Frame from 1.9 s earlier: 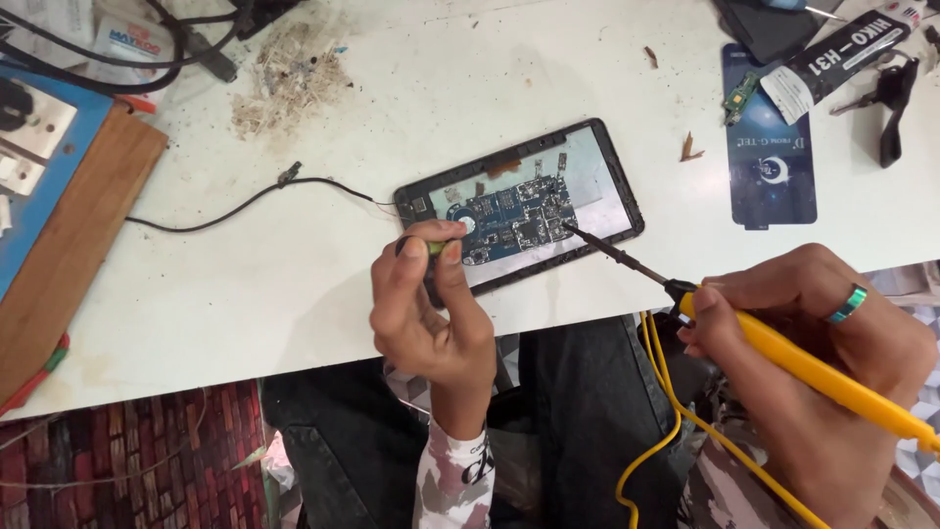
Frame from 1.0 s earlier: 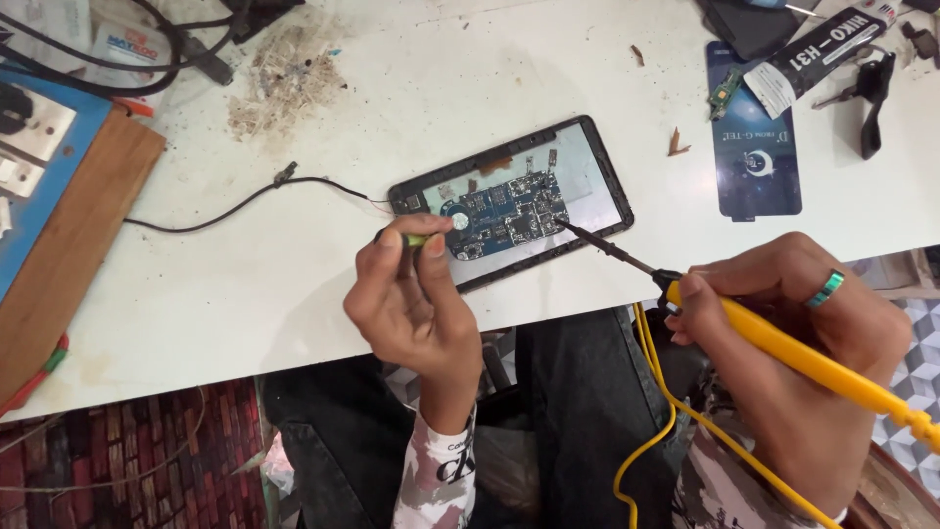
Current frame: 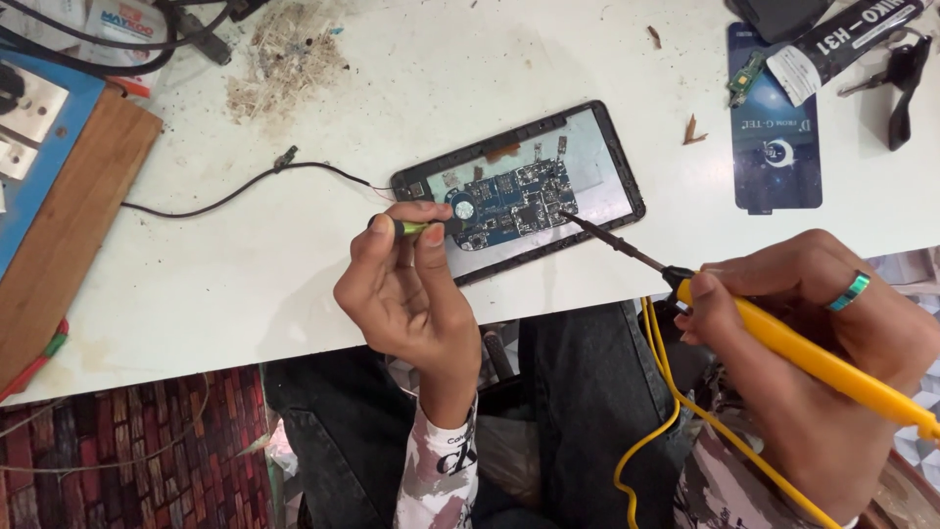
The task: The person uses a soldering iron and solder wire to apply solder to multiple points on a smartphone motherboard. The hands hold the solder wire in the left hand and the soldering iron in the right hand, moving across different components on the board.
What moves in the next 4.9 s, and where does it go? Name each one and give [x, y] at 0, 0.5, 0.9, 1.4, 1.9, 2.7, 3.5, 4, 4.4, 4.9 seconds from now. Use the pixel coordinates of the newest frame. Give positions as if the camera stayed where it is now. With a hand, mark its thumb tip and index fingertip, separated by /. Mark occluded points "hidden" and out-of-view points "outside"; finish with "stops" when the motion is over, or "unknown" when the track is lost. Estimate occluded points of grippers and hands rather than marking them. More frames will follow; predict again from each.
yellow soldering iron: [750, 316] [744, 315] [749, 307] [742, 306] [748, 308] [743, 312] [738, 301] stops
small green and black screwdriver: [411, 228] [405, 228] [424, 226] [424, 226] [429, 227] [429, 231] [432, 224] stops
left hand: [432, 231]/[382, 220] [425, 232]/[374, 222] [443, 227]/[397, 220] [442, 229]/[401, 226] [449, 230]/[405, 222] [447, 234]/[404, 228] [448, 228]/[406, 222] [452, 227]/[412, 224] stops

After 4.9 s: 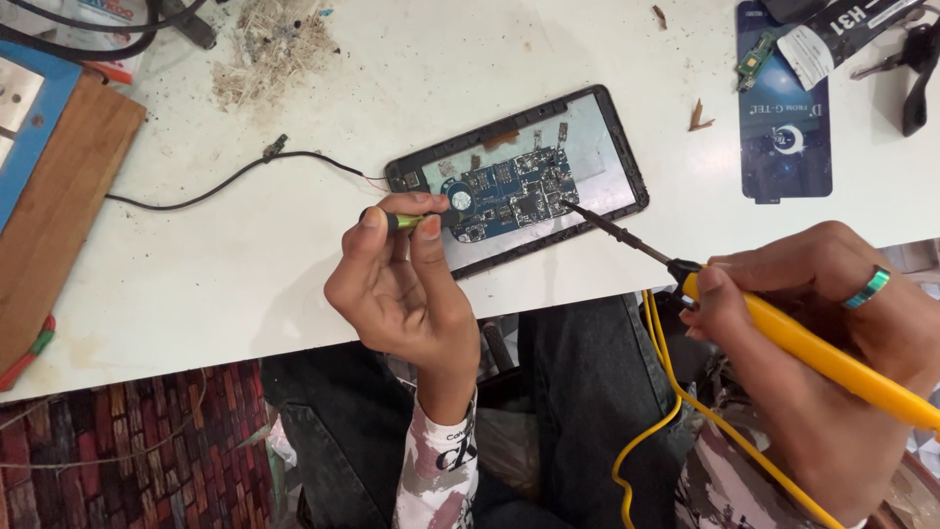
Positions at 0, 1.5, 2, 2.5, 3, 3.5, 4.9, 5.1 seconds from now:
yellow soldering iron: [756, 310] [749, 318] [751, 317] [745, 314] [748, 311] [744, 312] [731, 303] [731, 301]
left hand: [426, 222]/[376, 220] [421, 228]/[369, 227] [432, 228]/[382, 226] [428, 225]/[382, 223] [433, 224]/[385, 222] [431, 226]/[386, 224] [439, 227]/[398, 221] [438, 225]/[397, 218]
right hand: [709, 272]/[728, 283] [699, 273]/[718, 285] [705, 276]/[724, 291] [699, 276]/[715, 287] [700, 267]/[720, 282] [698, 273]/[714, 284] [694, 266]/[709, 276] [693, 259]/[710, 273]

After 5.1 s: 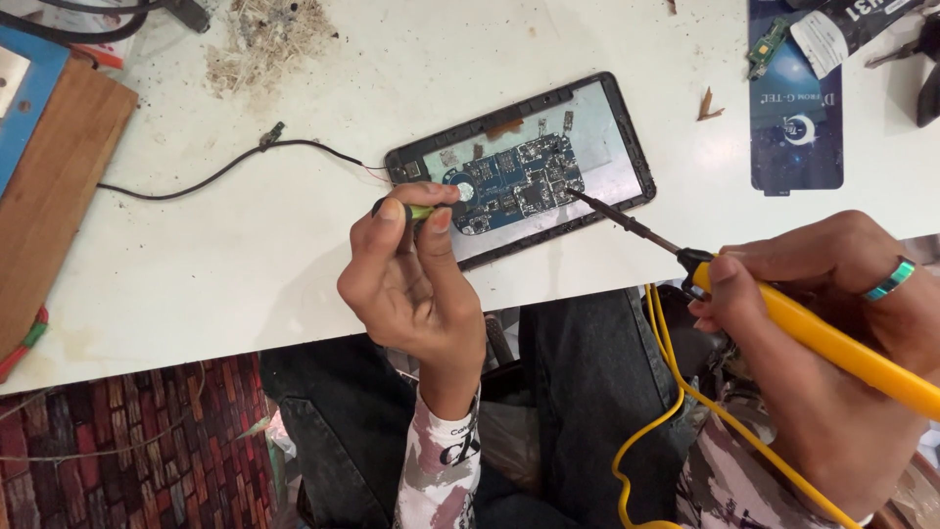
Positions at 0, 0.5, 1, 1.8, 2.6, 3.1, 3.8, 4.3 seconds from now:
right hand: [721, 255]/[741, 271] [715, 267]/[732, 283] [713, 269]/[733, 281] [722, 263]/[740, 279] [713, 269]/[732, 284] [711, 269]/[728, 282] [712, 270]/[731, 286] [713, 272]/[733, 288]

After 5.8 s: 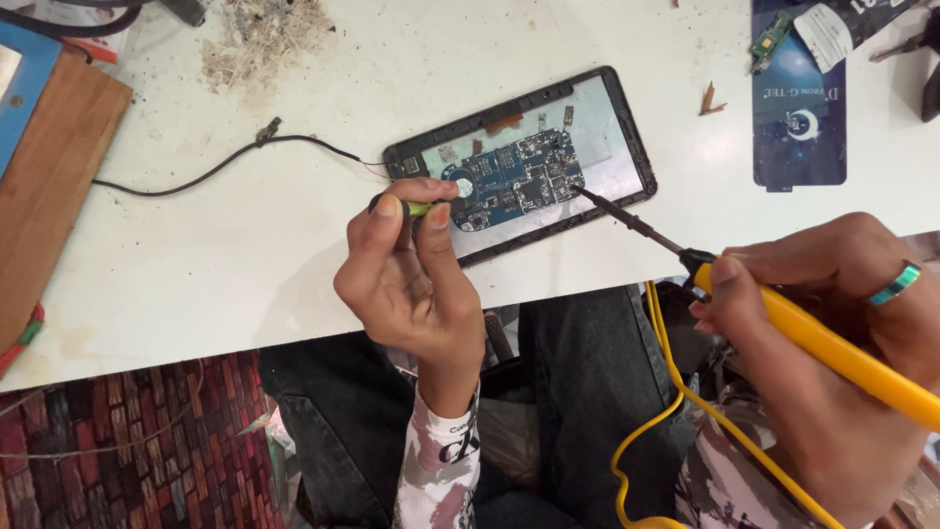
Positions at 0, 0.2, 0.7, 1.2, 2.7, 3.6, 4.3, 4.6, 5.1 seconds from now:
yellow soldering iron: [767, 304] [760, 302] [762, 303] [770, 306] [750, 303] [735, 297] [726, 302] [727, 300] [729, 293]
right hand: [721, 260]/[742, 277] [718, 259]/[738, 276] [719, 261]/[739, 275] [724, 262]/[745, 277] [710, 260]/[730, 276] [695, 254]/[718, 270] [688, 257]/[710, 276] [690, 254]/[711, 273] [695, 249]/[713, 267]

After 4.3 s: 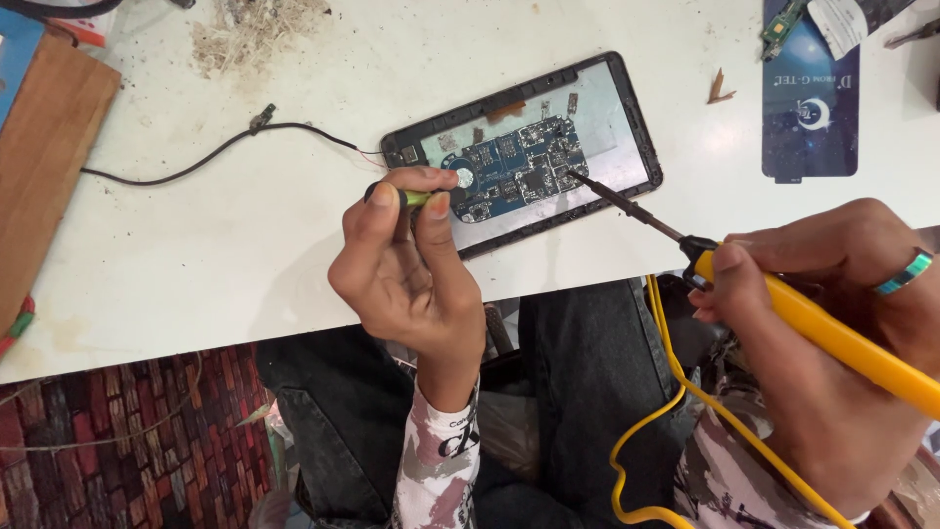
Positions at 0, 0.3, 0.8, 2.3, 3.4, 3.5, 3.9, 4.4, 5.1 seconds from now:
yellow soldering iron: [768, 294] [769, 292] [770, 284] [765, 282] [765, 277] stops
left hand: [435, 201]/[388, 202] [440, 200]/[391, 200] [446, 197]/[398, 197] [444, 198]/[399, 198] [445, 196]/[397, 192] [449, 194]/[403, 193] [448, 192]/[404, 190] [445, 193]/[398, 192] [438, 190]/[389, 189]
right hand: [724, 244]/[750, 265] [725, 240]/[751, 261] [731, 234]/[751, 255] [728, 239]/[749, 255] [727, 229]/[750, 249] [728, 230]/[750, 251] [730, 229]/[752, 245] [723, 230]/[743, 245] [721, 223]/[745, 242]

